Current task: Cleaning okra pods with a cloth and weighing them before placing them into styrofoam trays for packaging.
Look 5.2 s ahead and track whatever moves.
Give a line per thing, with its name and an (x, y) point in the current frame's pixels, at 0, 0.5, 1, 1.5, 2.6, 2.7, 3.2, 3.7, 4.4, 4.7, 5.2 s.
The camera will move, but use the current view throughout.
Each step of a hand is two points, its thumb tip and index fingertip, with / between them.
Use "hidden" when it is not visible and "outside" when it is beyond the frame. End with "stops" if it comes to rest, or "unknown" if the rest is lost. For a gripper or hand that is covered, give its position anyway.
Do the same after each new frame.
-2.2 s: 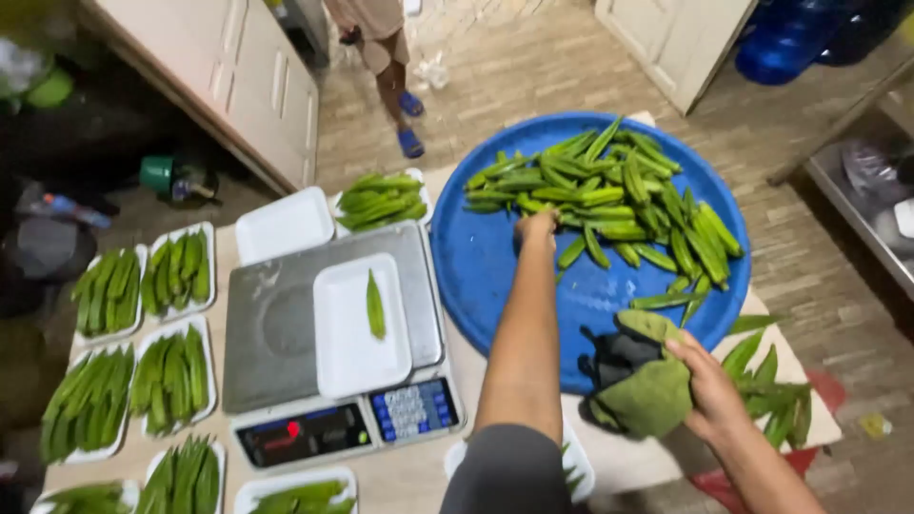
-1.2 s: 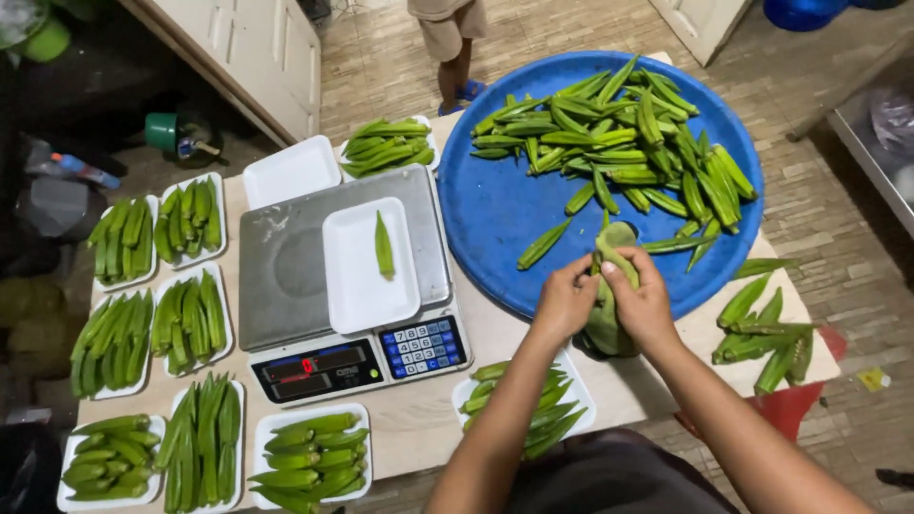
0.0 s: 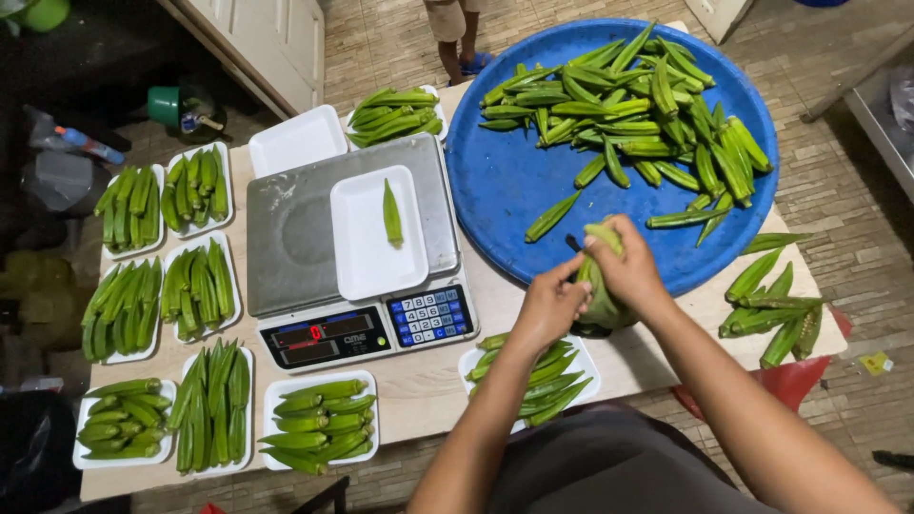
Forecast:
green and grey cloth: (601, 278) (603, 288) (579, 260) (589, 285) (584, 280) (584, 279) (590, 279) (597, 285) (661, 287) (676, 288) (668, 287)
slender okra pod: (583, 274) (552, 247) (556, 257) (560, 266) (449, 236) (394, 219) (374, 212) (376, 215) stops
small okra pod: (614, 164) (614, 164) (614, 164) (614, 164) (614, 164) (614, 164) (614, 164) (614, 164) (610, 166) (615, 159) (618, 183)
left hand: (586, 287)/(582, 257) (549, 251)/(538, 238) (554, 249)/(553, 230) (573, 289)/(571, 265) (450, 226)/(434, 206) (402, 214)/(376, 195) (376, 203)/(373, 204) (373, 183)/(375, 184) (617, 186)/(602, 190) (620, 177)/(603, 179) (631, 163)/(630, 157)
right hand: (585, 240)/(595, 233) (594, 240)/(593, 242) (566, 244)/(565, 232) (559, 249)/(557, 255) (578, 228)/(580, 224) (580, 226)/(583, 232) (594, 263)/(601, 255) (634, 256)/(621, 242) (727, 264)/(703, 251) (734, 263)/(703, 252) (726, 264)/(704, 252)

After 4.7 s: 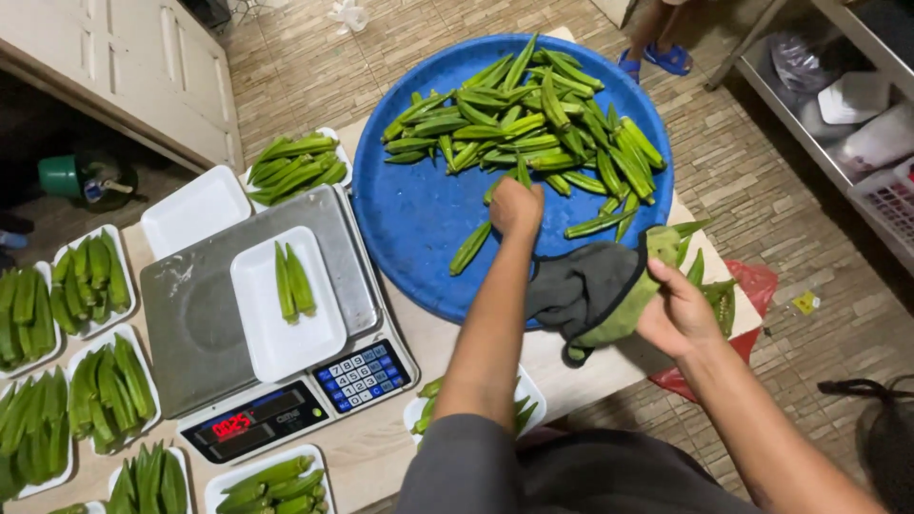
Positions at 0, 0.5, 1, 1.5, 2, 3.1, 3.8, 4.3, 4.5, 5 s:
green and grey cloth: (600, 293) (592, 294) (576, 289) (564, 275) (551, 295) (562, 304) (559, 298) stops
long okra pod: hidden hidden (576, 225) (585, 297) (539, 310) (537, 339) (268, 295) (279, 300) (282, 304) (283, 313)
small okra pod: (523, 174) (528, 200) (533, 228) stops
left hand: (533, 189)/(519, 191) (542, 172)/(540, 166) (564, 245)/(566, 231) (587, 301)/(585, 278) (532, 299)/(518, 271) (552, 328)/(538, 318) (284, 315)/(278, 318) (301, 311)/(284, 322) (288, 306)/(289, 323) (287, 322)/(276, 340)
right hand: (645, 261)/(618, 253) (639, 264)/(618, 254) (587, 255)/(584, 239) (587, 205)/(584, 209) (540, 279)/(535, 267) (544, 251)/(541, 267) (544, 255)/(554, 248) (548, 250)/(555, 243) (550, 250)/(557, 241) (566, 250)/(571, 240)

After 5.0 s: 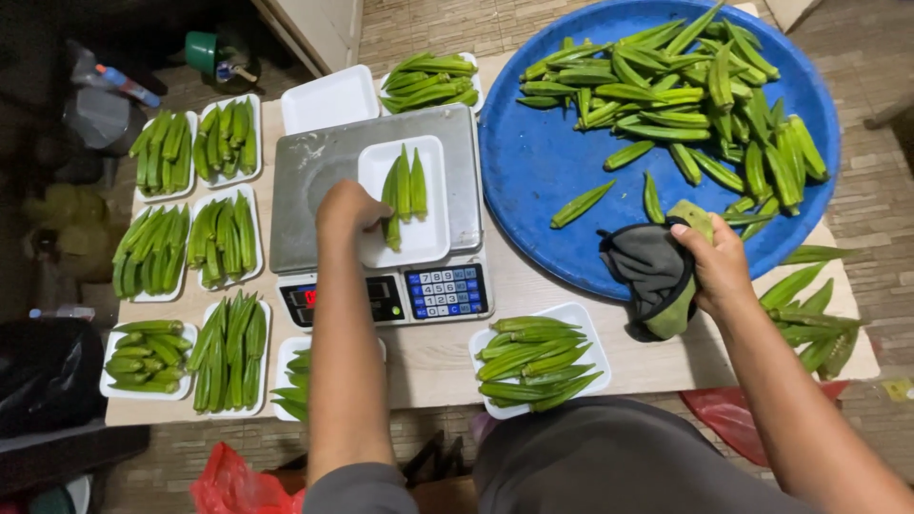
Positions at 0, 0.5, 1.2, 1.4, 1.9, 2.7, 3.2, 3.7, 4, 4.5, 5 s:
green and grey cloth: (654, 271) (657, 275) (662, 267) (645, 252) (643, 256) (639, 288) (633, 285) (627, 271) (629, 279) (631, 267) (637, 266)
short okra pod: (627, 154) (627, 154) (628, 191) (622, 250) (649, 294) (634, 271) (604, 266) (591, 266) (594, 292) (359, 210) (374, 201)
left hand: (385, 215)/(373, 227) (559, 166)/(540, 160) (621, 206)/(628, 201) (623, 243)/(622, 224) (641, 319)/(642, 279) (647, 285)/(645, 257) (626, 271)/(607, 252) (607, 279)/(593, 257) (600, 308)/(595, 280) (367, 221)/(368, 204) (382, 214)/(375, 213)
right hand: (677, 227)/(684, 219) (674, 244)/(684, 236) (726, 227)/(695, 217) (634, 231)/(620, 225) (658, 199)/(653, 195) (636, 228)/(633, 238) (624, 228)/(617, 246) (609, 240)/(598, 235) (605, 222)/(595, 216) (633, 212)/(634, 229) (646, 215)/(643, 227)

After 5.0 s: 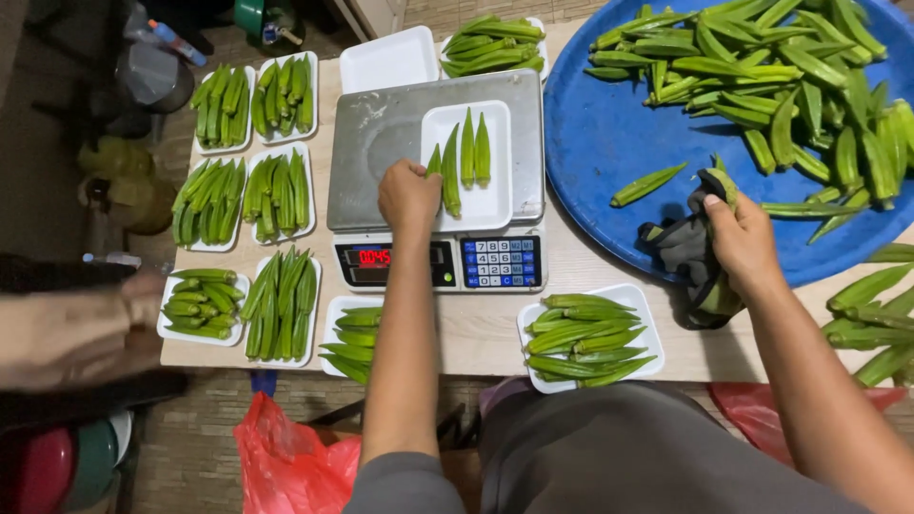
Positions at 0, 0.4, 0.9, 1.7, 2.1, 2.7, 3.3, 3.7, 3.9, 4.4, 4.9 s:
green and grey cloth: (695, 250) (700, 248) (744, 267) (711, 214) (712, 235) (686, 260) (682, 263) (684, 262) (687, 259) (693, 268) (733, 288)
short okra pod: (434, 163) (434, 180) (434, 202) stops
okra pod: hidden hidden (708, 126) (713, 206) (717, 262) (647, 200) (518, 164) (494, 184) (495, 188) (485, 203) (485, 203)
left hand: (436, 178)/(429, 177) (475, 154)/(459, 148) (724, 133)/(700, 139) (696, 232)/(700, 210) (701, 281)/(710, 245) (670, 222)/(657, 216) (532, 174)/(504, 156) (496, 190)/(476, 180) (494, 192)/(478, 186) (668, 165)/(654, 153) (742, 183)/(706, 178)
right hand: (712, 198)/(706, 210) (744, 197)/(730, 200) (837, 241)/(775, 226) (715, 208)/(707, 184) (755, 166)/(741, 171) (689, 204)/(671, 212) (713, 201)/(697, 214) (734, 205)/(717, 210) (744, 207)/(724, 208) (770, 232)/(732, 229) (819, 264)/(782, 252)

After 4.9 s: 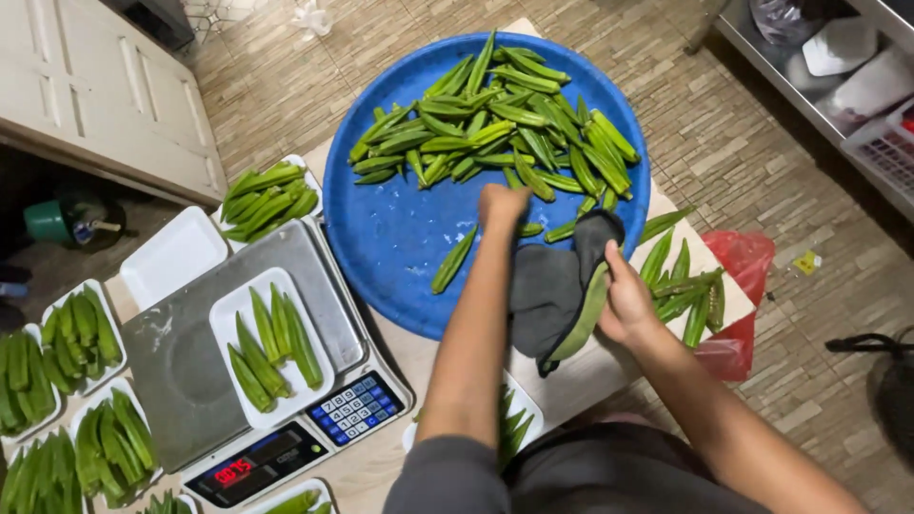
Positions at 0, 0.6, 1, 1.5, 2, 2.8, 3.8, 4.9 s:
green and grey cloth: (563, 290) (546, 268) (536, 295) (535, 298) (534, 294) (566, 305) (551, 263) (540, 291)
okra pod: (511, 180) (552, 273) (500, 253) (447, 305) (269, 315) (255, 345) stops
small okra pod: (530, 228) (530, 228) (530, 228) (530, 228) (530, 228) (528, 234) (545, 301) (233, 349)
left hand: (533, 192)/(510, 197) (552, 295)/(550, 264) (518, 279)/(506, 262) (459, 295)/(455, 300) (275, 312)/(265, 308) (518, 218)/(502, 232) (557, 314)/(549, 284) (255, 337)/(244, 343)
right hand: (607, 242)/(581, 242) (554, 198)/(547, 201) (529, 244)/(527, 235) (521, 236)/(513, 245) (537, 236)/(528, 242) (615, 263)/(595, 266) (546, 198)/(541, 202) (545, 221)/(537, 234)

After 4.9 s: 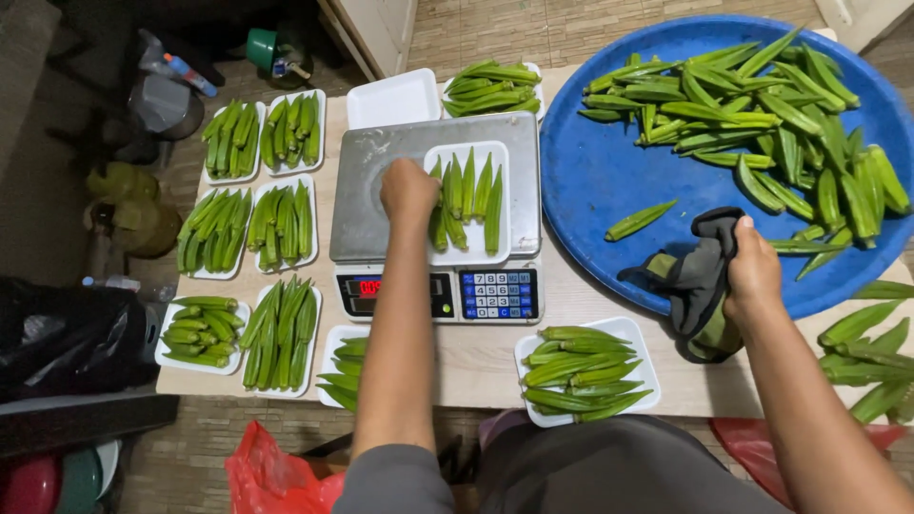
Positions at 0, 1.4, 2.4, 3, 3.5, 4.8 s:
green and grey cloth: (695, 283) (736, 309) (716, 288) (692, 291) (693, 292) (712, 282)
blemished okra pod: hidden (743, 191) (712, 273) (677, 255) (657, 250) (779, 386)
left hand: (435, 186)/(423, 187) (761, 194)/(724, 196) (719, 266)/(718, 250) (693, 263)/(699, 237) (677, 257)/(665, 231) (770, 414)/(745, 392)
right hand: (748, 217)/(725, 229) (823, 277)/(791, 272) (733, 196)/(714, 208) (708, 231)/(690, 219) (728, 224)/(708, 235) (752, 203)/(733, 199)

